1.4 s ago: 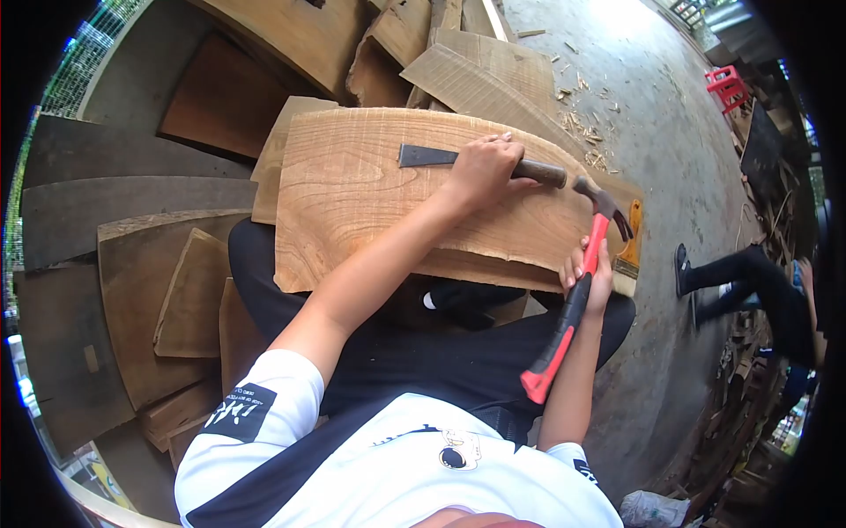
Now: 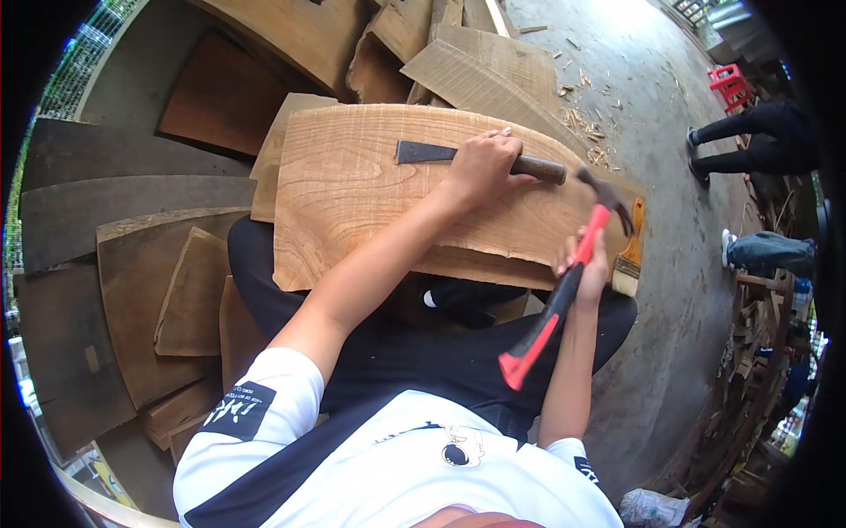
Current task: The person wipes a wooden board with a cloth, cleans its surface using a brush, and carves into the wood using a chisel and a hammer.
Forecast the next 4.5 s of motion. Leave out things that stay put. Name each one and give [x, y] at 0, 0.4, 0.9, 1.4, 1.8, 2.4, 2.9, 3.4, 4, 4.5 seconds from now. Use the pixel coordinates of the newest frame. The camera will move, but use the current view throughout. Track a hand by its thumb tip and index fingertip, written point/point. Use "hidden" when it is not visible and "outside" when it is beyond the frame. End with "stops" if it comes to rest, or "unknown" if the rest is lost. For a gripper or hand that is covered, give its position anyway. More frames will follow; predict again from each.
wooden-handled chisel: [476, 158] [477, 158] [369, 89] [306, 123] [304, 142] [309, 138] [350, 98] [365, 72] [378, 71] [309, 139]
red and black claw hammer: [572, 275] [583, 271] [577, 268] [575, 266] [575, 265] [575, 262] [577, 218] [531, 111] [548, 132] [531, 217]
left hand: [531, 181]/[510, 154] [532, 180]/[513, 151] [370, 45]/[379, 58] [265, 81]/[275, 106] [256, 111]/[269, 131] [265, 101]/[281, 124] [355, 50]/[361, 78] [391, 49]/[388, 72] [406, 53]/[399, 75] [271, 102]/[283, 125]

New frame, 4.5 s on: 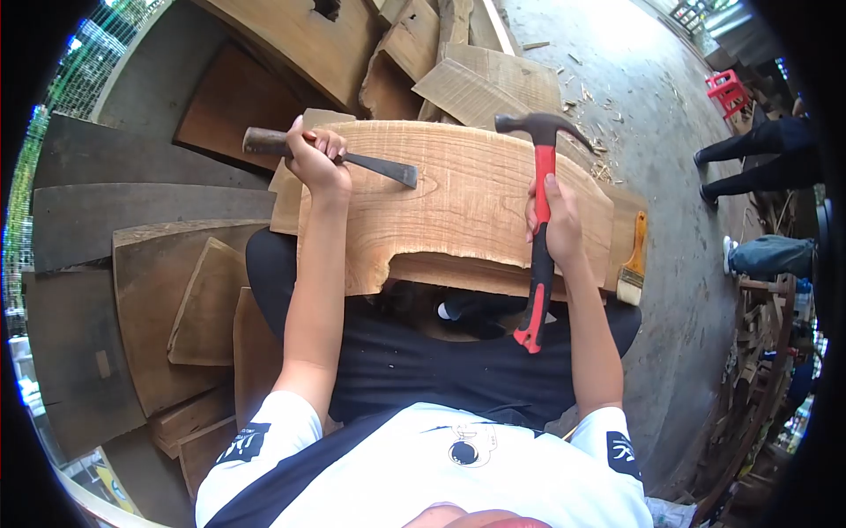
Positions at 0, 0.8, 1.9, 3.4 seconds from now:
wooden-handled chisel: [333, 154] [334, 152] [392, 98] [349, 129]
red and black claw hammer: [543, 231] [529, 233] [628, 130] [535, 232]
left hand: [297, 117]/[308, 140] [297, 112]/[308, 133] [400, 55]/[401, 79] [331, 80]/[334, 106]
right hand: [553, 171]/[529, 193] [535, 181]/[514, 202] [627, 41]/[588, 91] [536, 177]/[518, 200]

